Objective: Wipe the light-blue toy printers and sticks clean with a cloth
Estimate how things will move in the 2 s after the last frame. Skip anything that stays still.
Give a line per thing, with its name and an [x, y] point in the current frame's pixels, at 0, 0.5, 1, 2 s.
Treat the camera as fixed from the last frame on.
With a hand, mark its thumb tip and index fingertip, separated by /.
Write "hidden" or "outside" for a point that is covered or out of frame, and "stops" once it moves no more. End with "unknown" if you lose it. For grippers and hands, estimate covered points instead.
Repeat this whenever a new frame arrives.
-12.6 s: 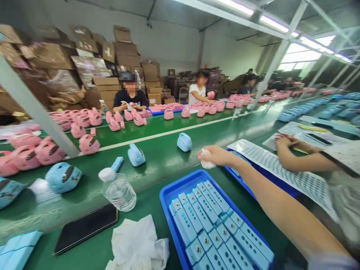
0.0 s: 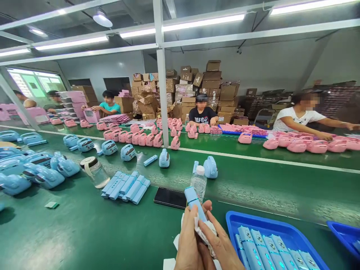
white wiping cloth: hidden hidden outside [231, 255]
light-blue toy stick: [195, 205] [172, 195] [144, 184] hidden
left hand: [193, 205]/[203, 205] [177, 198]/[175, 196] [145, 184]/[142, 177] [218, 223]/[214, 234]

